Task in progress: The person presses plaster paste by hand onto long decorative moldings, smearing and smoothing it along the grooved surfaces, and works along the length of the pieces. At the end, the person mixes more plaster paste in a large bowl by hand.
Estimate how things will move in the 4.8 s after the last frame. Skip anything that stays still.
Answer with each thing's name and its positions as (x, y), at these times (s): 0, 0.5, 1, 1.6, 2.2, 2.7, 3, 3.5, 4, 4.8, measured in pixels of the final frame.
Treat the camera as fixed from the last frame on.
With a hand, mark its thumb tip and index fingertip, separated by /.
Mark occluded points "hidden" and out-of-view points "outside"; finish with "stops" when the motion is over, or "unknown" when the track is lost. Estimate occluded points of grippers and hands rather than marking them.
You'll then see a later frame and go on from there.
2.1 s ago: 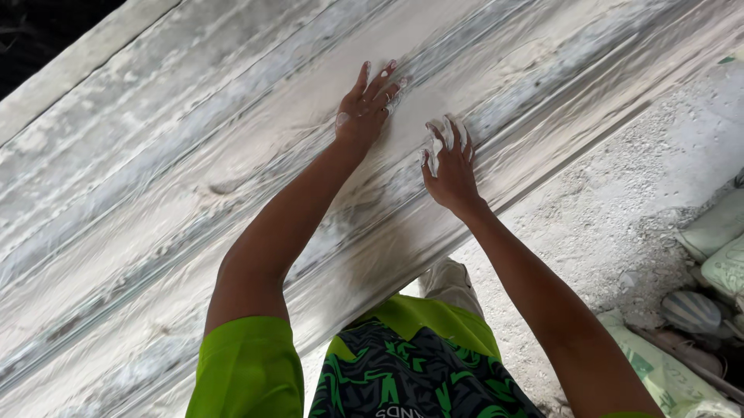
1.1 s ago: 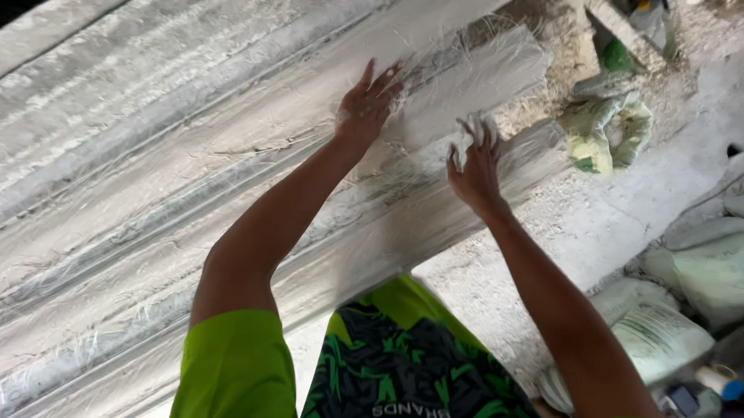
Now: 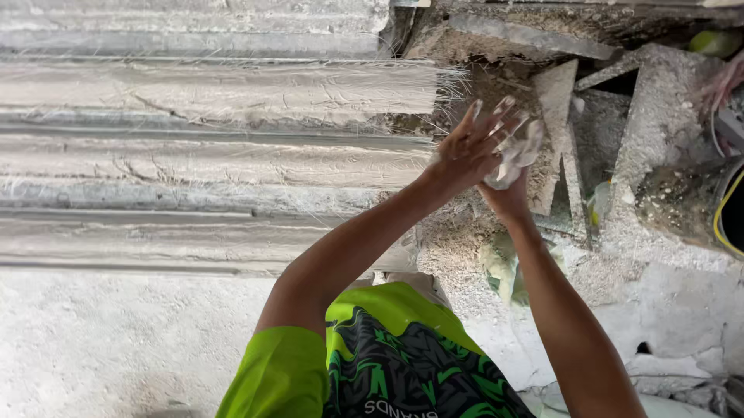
left hand: (483, 168)/(513, 153) (423, 147)/(438, 138) (301, 164)/(309, 160) (235, 156)/(228, 144) (246, 188)/(244, 191) (318, 182)/(314, 168) (416, 196)/(409, 169) (447, 164)/(446, 159) (402, 157)/(397, 159) (434, 210)/(434, 205)
right hand: (465, 171)/(502, 131) (449, 154)/(448, 143) (409, 167)/(402, 154) (396, 184)/(394, 166) (285, 167)/(295, 132) (428, 169)/(444, 138) (455, 140)/(463, 142) (473, 169)/(464, 168) (428, 168)/(418, 141) (426, 166)/(436, 148)

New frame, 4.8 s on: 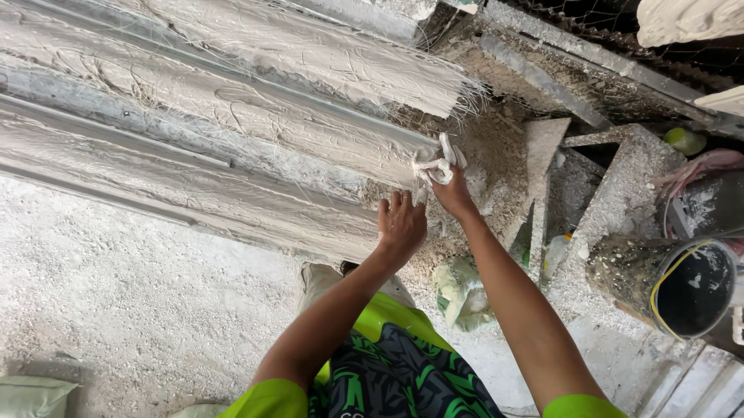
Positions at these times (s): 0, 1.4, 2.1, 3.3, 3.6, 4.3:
left hand: (416, 216)/(416, 211) (308, 161)/(302, 159) (285, 167)/(285, 166) (264, 151)/(257, 144) (234, 142)/(226, 132) (210, 138)/(198, 119)
right hand: (420, 171)/(433, 156) (300, 133)/(272, 101) (318, 160)/(306, 105) (280, 128)/(253, 98) (228, 113)/(194, 81) (190, 88)/(157, 54)

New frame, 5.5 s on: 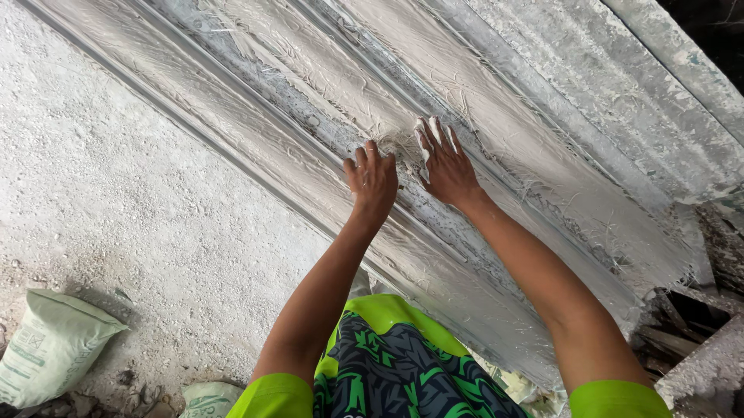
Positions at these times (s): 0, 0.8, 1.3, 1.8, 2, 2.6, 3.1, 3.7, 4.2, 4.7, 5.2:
left hand: (386, 167)/(387, 166) (401, 193)/(393, 181) (362, 144)/(355, 134) (275, 70)/(268, 60) (235, 33)/(226, 22) outside outside outside outside outside outside
right hand: (415, 173)/(423, 132) (419, 156)/(413, 121) (361, 115)/(356, 72) (274, 33)/outside outside outside outside outside outside outside outside

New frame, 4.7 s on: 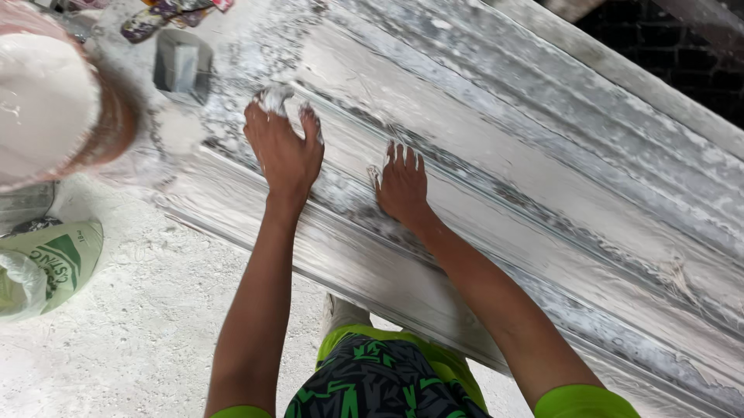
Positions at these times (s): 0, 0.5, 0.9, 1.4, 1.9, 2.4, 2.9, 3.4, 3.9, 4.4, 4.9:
left hand: (309, 114)/(285, 97) (499, 330)/(491, 318) outside/(617, 409) outside outside outside outside outside outside/(507, 416) (348, 290)/(321, 277) (221, 159)/(193, 119)
right hand: (374, 176)/(392, 144) (533, 254)/(544, 236) (643, 302)/(660, 278) outside outside outside outside (672, 327)/(675, 302) (510, 234)/(506, 205) (357, 148)/(346, 115) (281, 67)/(277, 52)

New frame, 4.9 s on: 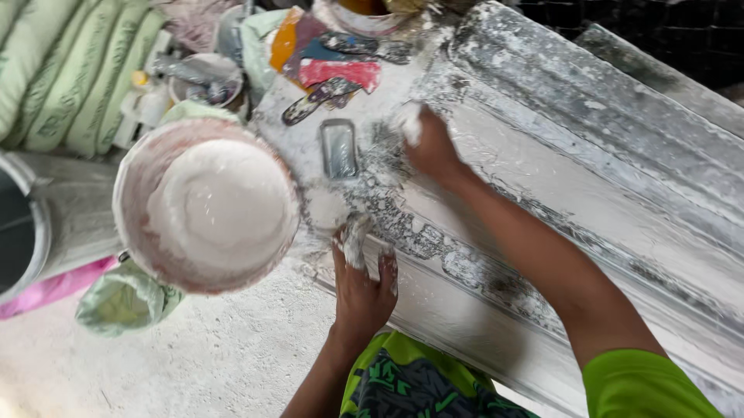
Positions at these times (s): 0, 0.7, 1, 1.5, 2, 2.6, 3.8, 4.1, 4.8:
left hand: (387, 254)/(368, 221) (439, 119)/(446, 111) (434, 118)/(442, 116) (426, 109)/(423, 104) (507, 153)/(520, 154) (630, 214)/(655, 215) outside outside outside
right hand: (405, 130)/(402, 116) (547, 193)/(582, 181) (571, 195)/(601, 191) (480, 171)/(493, 157) (567, 231)/(602, 210) (631, 260)/(671, 243) (730, 348)/outside outside outside

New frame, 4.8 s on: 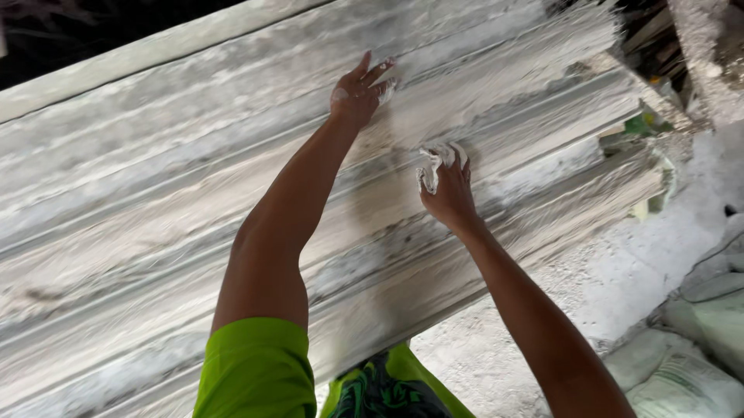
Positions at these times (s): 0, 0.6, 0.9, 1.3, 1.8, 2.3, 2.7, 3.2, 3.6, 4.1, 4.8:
left hand: (371, 72)/(382, 50) (417, 84)/(436, 72) (453, 70)/(461, 71) (572, 1)/outside (613, 28)/(611, 26) (590, 51)/(584, 43) (577, 46)/(572, 48) (508, 61)/(493, 64) (583, 70)/(561, 77) (573, 75)/(537, 67) (569, 108)/(545, 108)
right hand: (421, 177)/(427, 151) (550, 104)/(560, 78) (579, 65)/(585, 43) (603, 17)/outside (614, 24)/(609, 15) (579, 50)/(567, 37) (596, 54)/(583, 33) (564, 60)/(553, 34) (558, 56)/(558, 34) (572, 53)/(565, 43) (513, 80)/(486, 72)

